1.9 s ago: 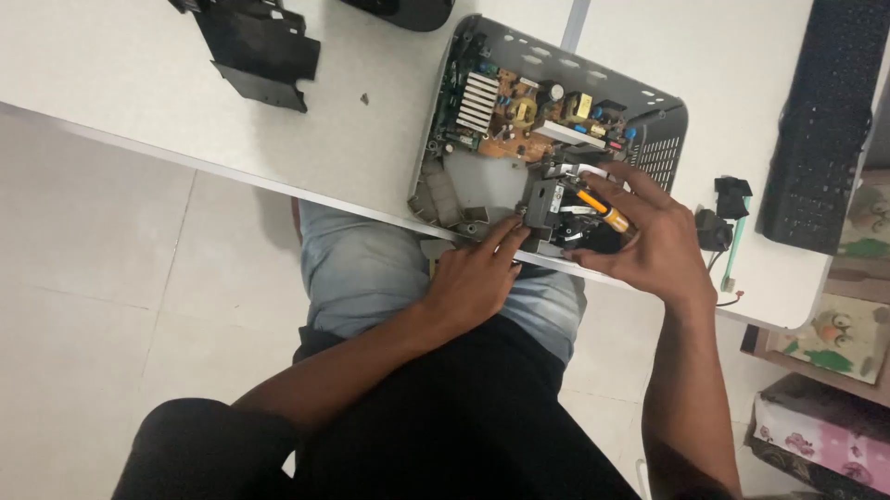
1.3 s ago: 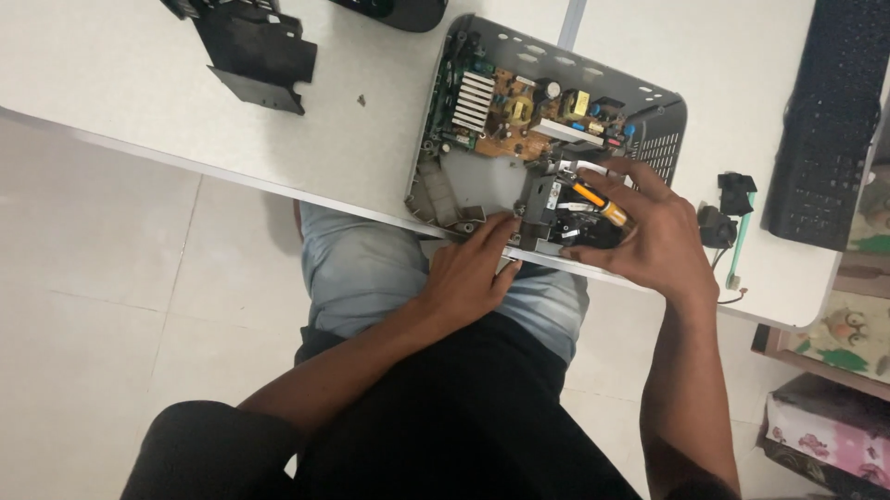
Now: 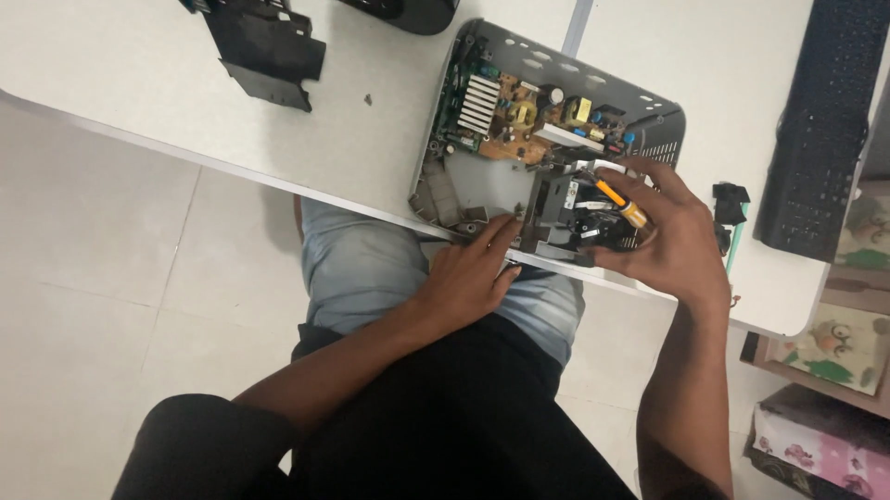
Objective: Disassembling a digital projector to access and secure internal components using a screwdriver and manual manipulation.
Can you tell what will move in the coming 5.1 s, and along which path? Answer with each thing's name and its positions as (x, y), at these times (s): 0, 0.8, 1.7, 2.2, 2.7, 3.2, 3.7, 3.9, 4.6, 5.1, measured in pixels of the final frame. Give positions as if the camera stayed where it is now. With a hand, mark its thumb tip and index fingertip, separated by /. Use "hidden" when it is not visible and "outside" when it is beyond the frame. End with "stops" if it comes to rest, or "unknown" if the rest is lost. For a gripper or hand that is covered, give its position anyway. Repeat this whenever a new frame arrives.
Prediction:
orange and yellow screwdriver: (623, 206) (614, 207) (620, 202) (608, 208) (613, 204) (611, 204) (606, 211) (705, 210) (654, 264) (624, 253)
black optical assembly with silver heatsink: (580, 212) (580, 212) (581, 212) (582, 212) (584, 211) (583, 210) (590, 213) (616, 216) (624, 218) (614, 209)
left hand: (516, 264)/(524, 221) (517, 268)/(524, 222) (519, 268)/(526, 222) (519, 267)/(525, 222) (519, 266)/(526, 222) (519, 265)/(526, 222) (536, 273)/(535, 219) (561, 279)/(555, 219) (590, 263)/(639, 175) (563, 255)/(631, 173)
right hand: (585, 254)/(600, 175) (582, 256)/(591, 180) (579, 251)/(596, 174) (575, 256)/(590, 176) (575, 255)/(590, 178) (574, 257)/(591, 179) (584, 266)/(596, 179) (665, 225)/(703, 168) (643, 257)/(636, 242) (624, 260)/(608, 241)

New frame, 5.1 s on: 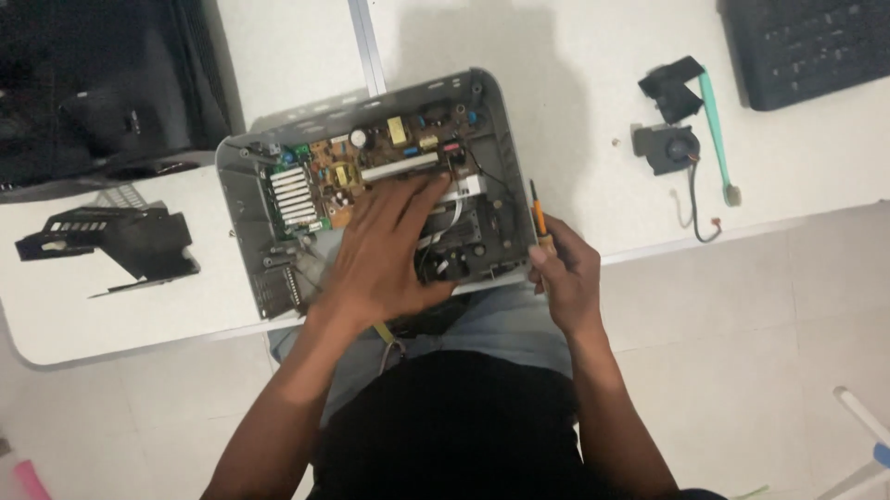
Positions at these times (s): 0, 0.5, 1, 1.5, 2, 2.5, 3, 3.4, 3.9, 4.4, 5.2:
black optical assembly with silver heatsink: (445, 231) (439, 219) (441, 214) (451, 215) (456, 216) (468, 219) (468, 219) (468, 219) (450, 218) (427, 219) (436, 216)
left hand: (449, 286)/(448, 180) (444, 281)/(439, 185) (446, 273)/(441, 183) (447, 278)/(447, 178) (449, 278)/(449, 175) (478, 199)/(450, 133) (474, 203)/(455, 192) (473, 195)/(460, 178) (482, 278)/(437, 173) (444, 277)/(396, 193) (444, 285)/(413, 179)

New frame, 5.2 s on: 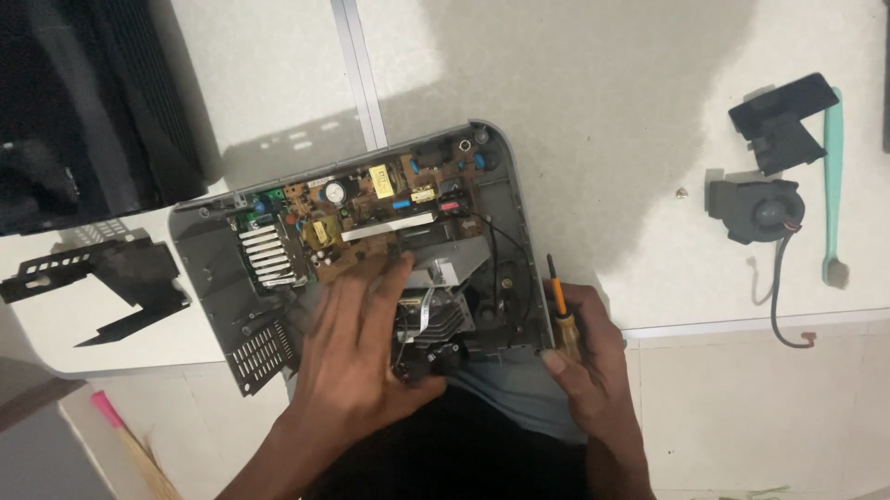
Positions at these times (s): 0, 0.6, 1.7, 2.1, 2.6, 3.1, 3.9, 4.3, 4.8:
orange and yellow screwdriver: (563, 314) (562, 314) (523, 386) (467, 360) (463, 391) (460, 389) (480, 362) (471, 358) (526, 410)
black optical assembly with silver heatsink: (432, 308) (438, 304) (440, 320) (426, 329) (423, 338) (422, 337) (431, 327) (433, 327) (442, 323)
left hand: (443, 374)/(405, 258) (446, 359)/(425, 260) (413, 365)/(392, 300) (402, 384)/(389, 311) (400, 392)/(385, 313) (399, 397)/(381, 314) (399, 401)/(371, 314) (396, 395)/(368, 317) (153, 357)/(118, 364)
right hand: (548, 348)/(542, 287) (550, 345)/(542, 292) (448, 370)/(496, 370) (442, 359)/(457, 363) (429, 369)/(450, 396) (427, 367)/(445, 393) (443, 350)/(455, 355) (440, 354)/(459, 353) (476, 388)/(495, 388)

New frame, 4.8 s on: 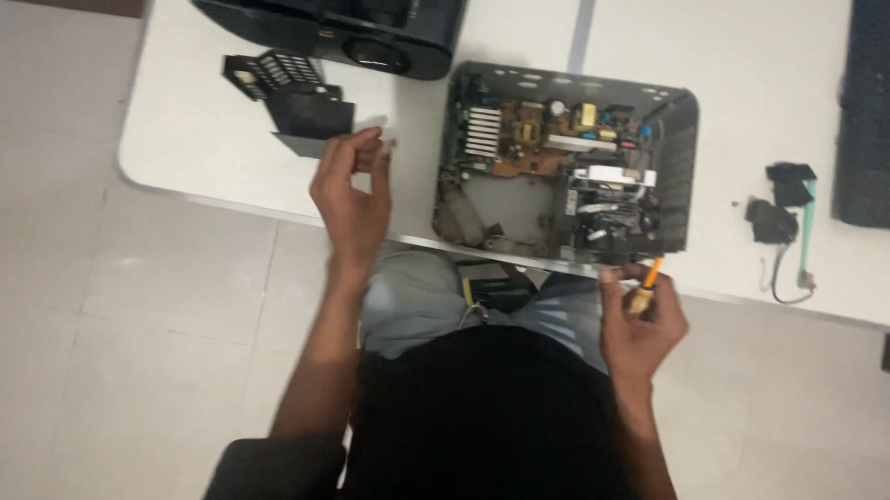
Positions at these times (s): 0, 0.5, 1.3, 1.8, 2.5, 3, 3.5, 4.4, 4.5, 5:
orange and yellow screwdriver: (648, 286) (608, 307) (595, 313) (608, 321) (603, 310) (591, 311) (589, 312) (579, 328) (577, 328) (570, 302)
small screw: (392, 142) hidden hidden hidden hidden (564, 308) (554, 314) (543, 305) (542, 305) (519, 263)
left hand: (383, 150)/(381, 131) (393, 146)/(393, 130) (385, 162)/(393, 171) (571, 302)/(564, 317) (550, 304)/(555, 297) (555, 304)/(576, 296) (547, 311)/(554, 310) (538, 308)/(539, 311) (535, 308)/(537, 311) (511, 257)/(516, 262)
right hand: (604, 272)/(622, 272) (575, 299)/(588, 294) (568, 305)/(577, 301) (579, 307)/(578, 296) (579, 302)/(570, 310) (573, 311)/(563, 316) (559, 312)/(557, 315) (548, 313)/(550, 313) (546, 313)/(547, 309) (575, 312)/(560, 272)

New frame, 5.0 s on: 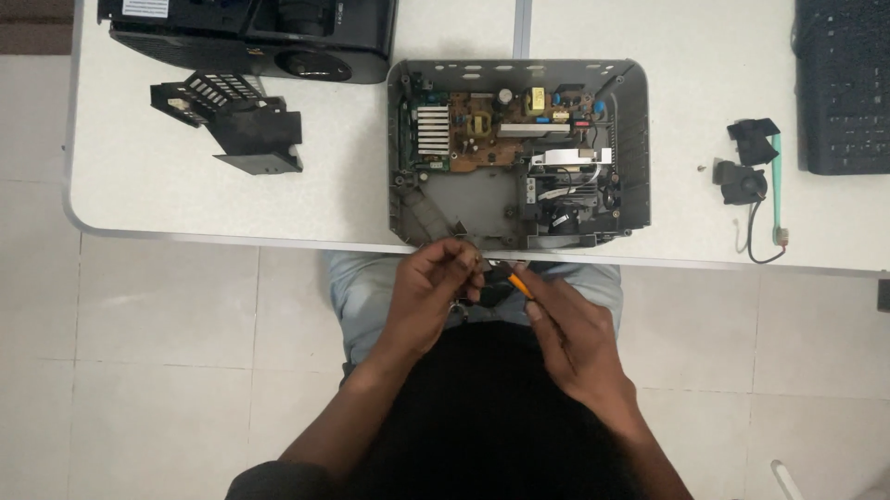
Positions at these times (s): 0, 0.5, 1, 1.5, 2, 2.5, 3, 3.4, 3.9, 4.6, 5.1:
orange and yellow screwdriver: (528, 294) (526, 295) (521, 297) (520, 297) (531, 310) (524, 283) (514, 265) (510, 261) (513, 264) (507, 164) (433, 143)
small screw: (483, 258) (485, 261) (484, 263) (481, 262) (485, 275) (480, 248) (471, 229) (471, 223) (471, 223) (454, 141) (389, 138)
left hand: (472, 254)/(478, 258) (475, 258)/(483, 260) (475, 258)/(482, 266) (472, 263)/(481, 264) (480, 272)/(484, 272) (471, 244)/(478, 243) (466, 224)/(472, 224) (465, 220)/(474, 217) (464, 224)/(477, 216) (513, 294)/(514, 298) (504, 291)/(505, 296)
right hand: (536, 304)/(514, 266) (528, 309)/(511, 278) (525, 313)/(511, 277) (525, 311)/(510, 276) (522, 319)/(531, 305) (522, 292)/(523, 273) (513, 274)/(517, 259) (510, 268)/(514, 253) (510, 272)/(516, 259) (511, 177)/(516, 158) (457, 149)/(435, 140)

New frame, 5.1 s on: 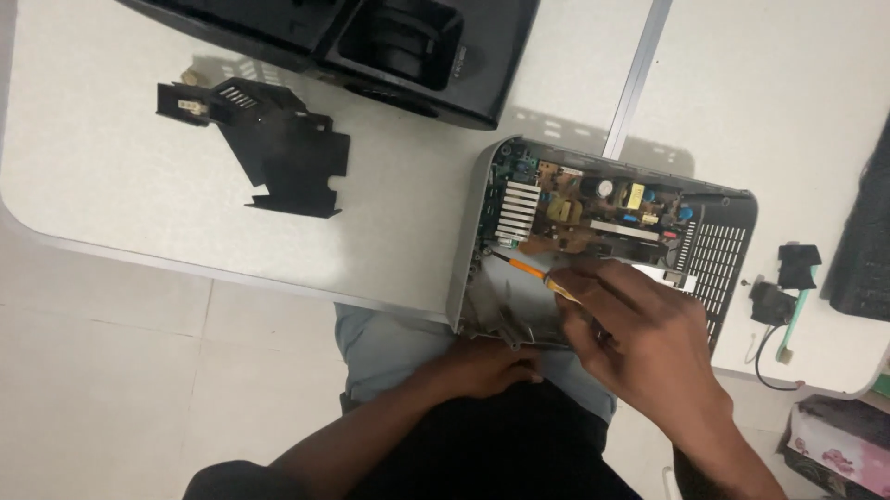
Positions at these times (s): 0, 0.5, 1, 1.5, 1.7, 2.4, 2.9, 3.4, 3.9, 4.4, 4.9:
orange and yellow screwdriver: (548, 279) (524, 276) (520, 269) (512, 269) (500, 265) hidden hidden hidden hidden hidden hidden
right hand: (575, 296)/(554, 280) (529, 294)/(529, 279) (537, 288)/(529, 277) (531, 282)/(519, 275) (517, 289)/(515, 285) (496, 266)/(523, 259) (487, 275)/(496, 217) (469, 285)/(482, 224) (483, 270)/(476, 218) (477, 271)/(515, 214) (481, 269)/(488, 224)

